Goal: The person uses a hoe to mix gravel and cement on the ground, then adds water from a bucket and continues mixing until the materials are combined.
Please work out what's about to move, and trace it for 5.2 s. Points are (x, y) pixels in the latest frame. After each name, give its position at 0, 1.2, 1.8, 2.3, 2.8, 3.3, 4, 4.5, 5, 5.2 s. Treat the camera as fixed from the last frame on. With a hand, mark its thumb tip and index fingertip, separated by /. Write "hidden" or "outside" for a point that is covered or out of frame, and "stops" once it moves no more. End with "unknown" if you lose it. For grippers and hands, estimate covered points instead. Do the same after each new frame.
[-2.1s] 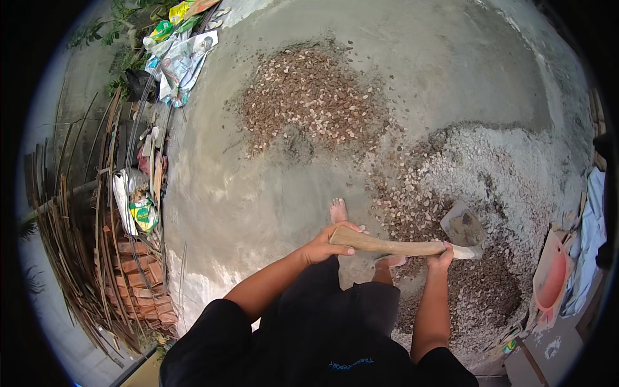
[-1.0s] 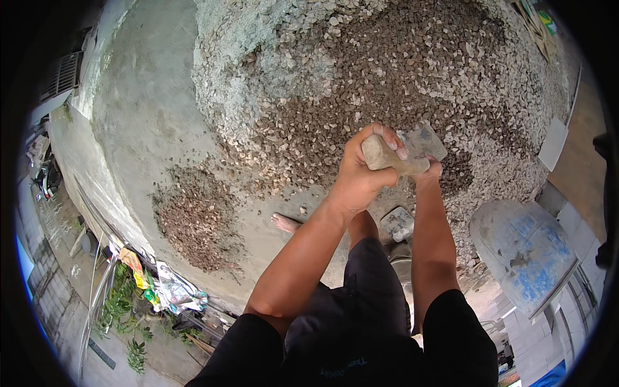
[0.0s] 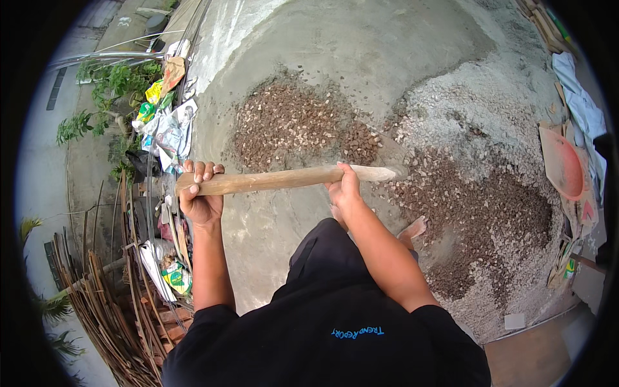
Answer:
wooden-handled hoe: (324, 175) (186, 236) (150, 213) (259, 191) (338, 216) (329, 162) (326, 171) (293, 152) (360, 114) (345, 124)
left hand: (195, 188)/(188, 169) (166, 210)/(156, 208) (135, 216)/(127, 205) (180, 191)/(181, 184) (286, 183)/(293, 181) (279, 126)/(290, 126) (265, 170)/(272, 167) (215, 170)/(219, 166) (325, 157)/(327, 153) (297, 167)/(300, 163)
right hand: (340, 163)/(339, 163) (398, 321)/(398, 318) (257, 184)/(267, 195) (299, 187)/(310, 190) (362, 229)/(364, 234) (353, 173)/(356, 179) (349, 167)/(355, 172) (288, 150)/(297, 154) (367, 104)/(378, 106) (352, 121)/(364, 124)

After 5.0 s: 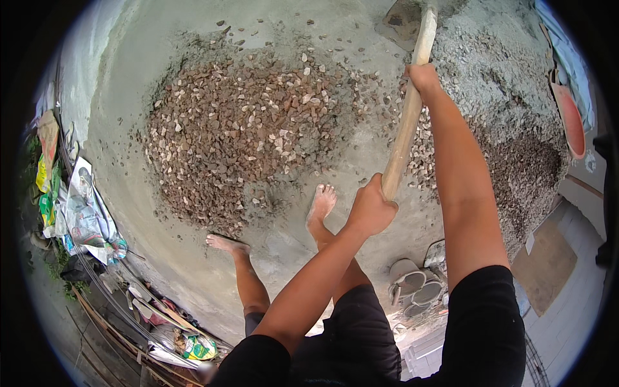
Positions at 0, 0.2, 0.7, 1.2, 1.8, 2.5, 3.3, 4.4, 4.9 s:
wooden-handled hoe: (413, 100) (396, 127) (292, 229) (366, 78) (275, 217) (249, 142) (226, 177) (226, 122) (227, 215)
left hand: (385, 205)/(380, 192) (352, 248)/(348, 233) (215, 338)/(211, 327) (324, 184)/(321, 169) (232, 335)/(229, 321) (238, 296)/(233, 277) (230, 309)/(230, 300) (228, 278)/(225, 262) (232, 339)/(230, 328)
right hand: (404, 72)/(413, 72) (388, 109)/(402, 107) (277, 229)/(299, 215) (366, 47)/(374, 50) (264, 220)/(282, 204) (265, 93)/(271, 93) (212, 162)/(219, 156) (234, 80)/(249, 72) (210, 209)/(221, 198)

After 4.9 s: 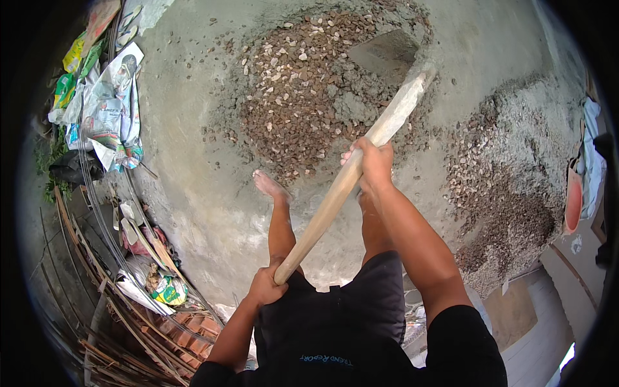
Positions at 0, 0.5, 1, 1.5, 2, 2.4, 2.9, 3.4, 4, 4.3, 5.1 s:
wooden-handled hoe: (363, 153) (343, 202) (330, 197) (329, 211) (337, 212) (373, 220) (354, 233) (381, 196) (385, 193) (453, 152) (373, 207)
left hand: (286, 284)/(285, 270) (289, 310)/(288, 302) (297, 289)/(296, 282) (299, 293)/(298, 288) (296, 286)/(298, 279) (302, 269)/(303, 265) (287, 301)/(288, 294) (323, 297)/(323, 289) (330, 298)/(330, 286) (394, 230)/(390, 222) (309, 295)/(308, 286)
right hand: (358, 141)/(367, 137) (334, 197)/(337, 195) (324, 186)/(333, 181) (324, 204)/(326, 205) (332, 202)/(335, 201) (382, 203)/(382, 203) (359, 215)/(360, 215) (375, 189)/(381, 184) (379, 188)/(382, 185) (456, 131)/(465, 129) (359, 211)/(371, 205)

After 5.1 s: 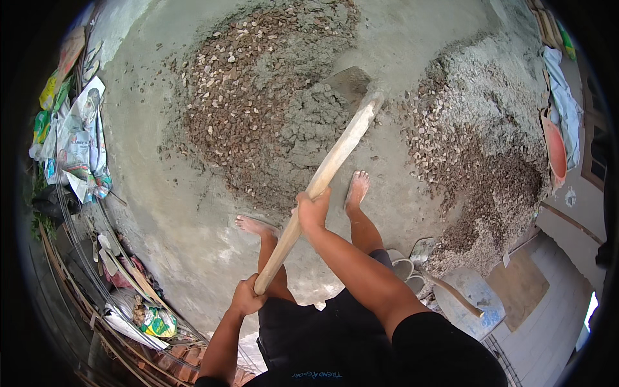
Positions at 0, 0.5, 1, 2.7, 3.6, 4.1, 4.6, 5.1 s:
wooden-handled hoe: (317, 186) (424, 135) (335, 210) (310, 121) (301, 141) (276, 138) (263, 129) (276, 156)
left hand: (266, 295)/(265, 285) (394, 207)/(389, 197) (272, 308)/(269, 298) (298, 260)/(298, 250) (305, 284)/(304, 274) (300, 274)/(298, 266) (297, 271)/(296, 261) (281, 286)/(278, 279)
right hand: (301, 191)/(315, 185) (419, 116)/(421, 119) (321, 211)/(337, 199) (301, 96)/(304, 96) (292, 126)/(300, 123) (267, 116)/(271, 119) (250, 112)/(255, 113) (261, 142)/(265, 143)

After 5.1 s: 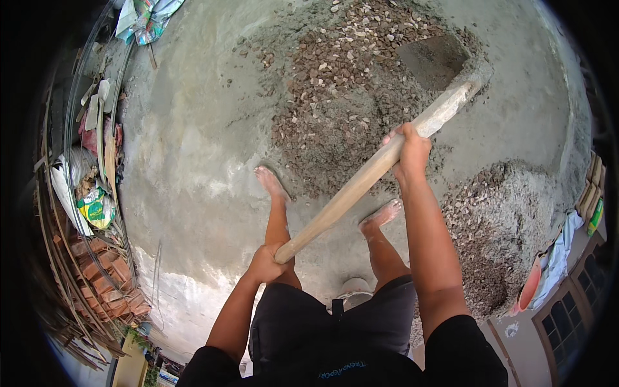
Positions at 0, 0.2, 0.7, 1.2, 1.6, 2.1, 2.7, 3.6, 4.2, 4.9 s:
wooden-handled hoe: (397, 147) (374, 147) (334, 122) (303, 68) (348, 113) (316, 145) (239, 64) (379, 143) (277, 38) (334, 137)
left hand: (286, 263)/(286, 255) (307, 278)/(310, 265) (346, 273)/(346, 264) (347, 228)/(345, 214) (338, 269)/(341, 256) (258, 286)/(261, 274) (291, 126)/(290, 121) (462, 278)/(457, 273) (328, 121)/(323, 111) (380, 245)/(377, 239)
right hand: (399, 126)/(399, 129) (372, 127)/(375, 130) (316, 109)/(322, 111) (276, 44)/(285, 44) (327, 99)/(335, 94) (314, 127)/(316, 128) (227, 56)/(236, 40) (397, 204)/(395, 183) (261, 29)/(271, 17) (327, 147)/(340, 129)

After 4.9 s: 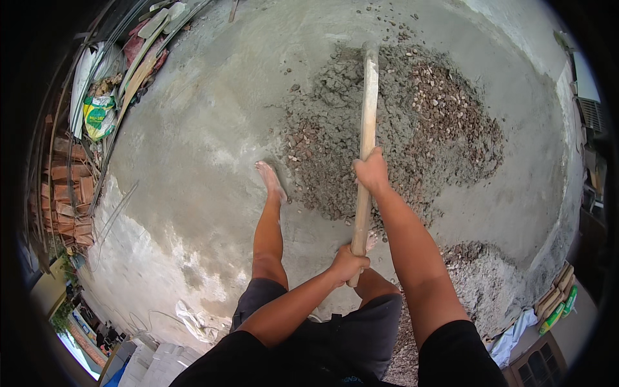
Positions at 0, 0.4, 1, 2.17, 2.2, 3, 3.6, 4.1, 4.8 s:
wooden-handled hoe: (368, 155) (355, 197) (341, 96) (305, 238) (299, 249) (296, 340) (378, 130) outside (342, 2)
left hand: (368, 263)/(367, 256) (268, 311)/(268, 300) (345, 181)/(344, 177) (120, 187)/(124, 170) (112, 190)/(115, 168) (118, 9)/(130, 1) outside unknown
right hand: (358, 160)/(372, 152) (313, 232)/(330, 219) (332, 89)/(344, 85) (376, 224)/(378, 219) (379, 232)/(381, 226) (298, 338)/(301, 330) (408, 126)/(392, 120) outside outside/(340, 6)

